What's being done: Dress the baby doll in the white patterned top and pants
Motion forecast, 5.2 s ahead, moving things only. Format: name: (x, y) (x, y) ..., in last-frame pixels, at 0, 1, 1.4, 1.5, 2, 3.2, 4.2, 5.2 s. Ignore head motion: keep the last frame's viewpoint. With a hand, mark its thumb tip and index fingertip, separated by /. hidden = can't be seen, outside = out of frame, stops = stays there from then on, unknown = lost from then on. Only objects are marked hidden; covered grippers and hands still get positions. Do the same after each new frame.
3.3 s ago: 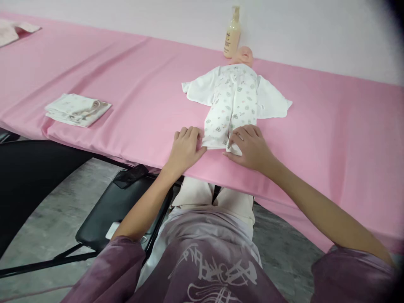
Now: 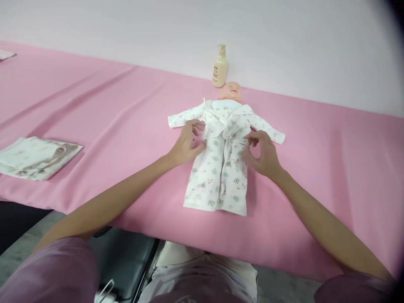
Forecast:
left hand: (205, 144)/(203, 127) (213, 144)/(204, 144) (204, 148)/(196, 149) (200, 149)/(194, 150) (211, 104)/(202, 118) (212, 143)/(211, 135) (202, 146)/(205, 145) (228, 121)/(226, 120)
right hand: (245, 149)/(244, 139) (243, 155)/(247, 157) (243, 158)/(250, 160) (246, 159)/(252, 160) (245, 106)/(247, 123) (223, 125)/(230, 127) (224, 135)/(234, 145) (233, 120)/(241, 125)

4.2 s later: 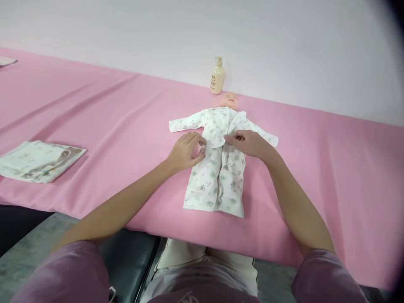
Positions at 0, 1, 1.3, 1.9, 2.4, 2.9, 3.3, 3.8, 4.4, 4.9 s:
left hand: (203, 149)/(205, 147) (226, 126)/(224, 125) (226, 129)/(225, 126) (227, 128)/(227, 130) (228, 126)/(224, 129) (227, 127)/(223, 129) (228, 126)/(223, 131) (226, 126)/(224, 130) (222, 128)/(221, 124) (225, 116)/(226, 115)
right hand: (222, 139)/(232, 147) (230, 125)/(238, 129) (228, 135)/(232, 130) (230, 141)/(232, 130) (236, 132)/(231, 130) (229, 130)/(230, 129) (229, 130)/(228, 130) (228, 131)/(228, 132) (231, 129)/(231, 127) (230, 113)/(234, 116)

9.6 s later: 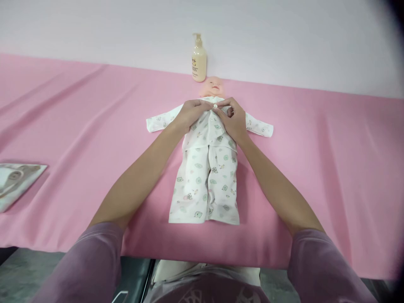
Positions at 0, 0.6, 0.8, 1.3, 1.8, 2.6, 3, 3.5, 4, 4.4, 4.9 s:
left hand: (213, 108)/(210, 108) (210, 100)/(208, 96) (213, 100)/(211, 96) (214, 96)/(213, 98) (216, 94)/(213, 96) (216, 93)/(213, 95) (217, 91)/(211, 95) (217, 91)/(209, 96) (213, 95)/(209, 97) (211, 97)/(208, 95) (154, 113)/(158, 114)
right hand: (211, 105)/(217, 108) (216, 100)/(220, 97) (214, 100)/(220, 96) (209, 95)/(217, 96) (210, 97)/(214, 99) (211, 96)/(214, 99) (214, 98)/(215, 99) (216, 94)/(215, 97) (215, 93)/(218, 92) (212, 96)/(220, 93) (265, 123)/(261, 125)

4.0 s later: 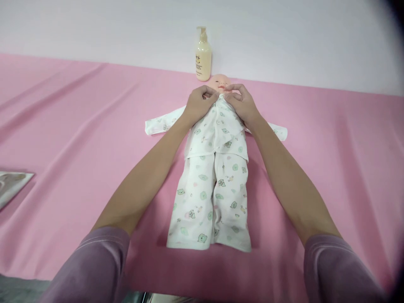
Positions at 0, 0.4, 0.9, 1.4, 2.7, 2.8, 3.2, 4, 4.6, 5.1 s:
left hand: (220, 94)/(215, 97) (217, 97)/(213, 94) (154, 115)/(159, 116) (153, 117)/(147, 121) (205, 154)/(203, 154) (201, 155)/(200, 155) (189, 162)/(189, 149) (182, 164)/(180, 154) (187, 159)/(181, 161) (189, 152)/(182, 156)
right hand: (222, 92)/(225, 92) (219, 95)/(227, 93) (277, 126)/(272, 128) (283, 131)/(289, 127) (254, 154)/(250, 158) (260, 156)/(256, 161) (246, 162)/(242, 150) (247, 167)/(250, 163) (244, 161)/(258, 168) (247, 162)/(253, 163)

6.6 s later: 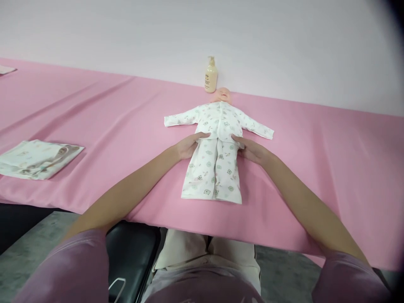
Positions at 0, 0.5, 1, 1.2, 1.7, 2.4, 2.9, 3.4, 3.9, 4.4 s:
left hand: (212, 135)/(218, 137) (206, 151)/(210, 150) (201, 197)/(209, 177) (193, 206)/(193, 187) (193, 122)/(190, 123) (223, 119)/(218, 122) (219, 119)/(219, 122) (220, 119)/(219, 123) (225, 120)/(219, 123) (224, 119)/(220, 123)
right hand: (229, 135)/(226, 139) (231, 149)/(231, 154) (235, 197)/(239, 200) (242, 204)/(252, 208) (252, 130)/(255, 131) (218, 121)/(226, 126) (218, 123)/(224, 125) (220, 125)/(225, 124) stops

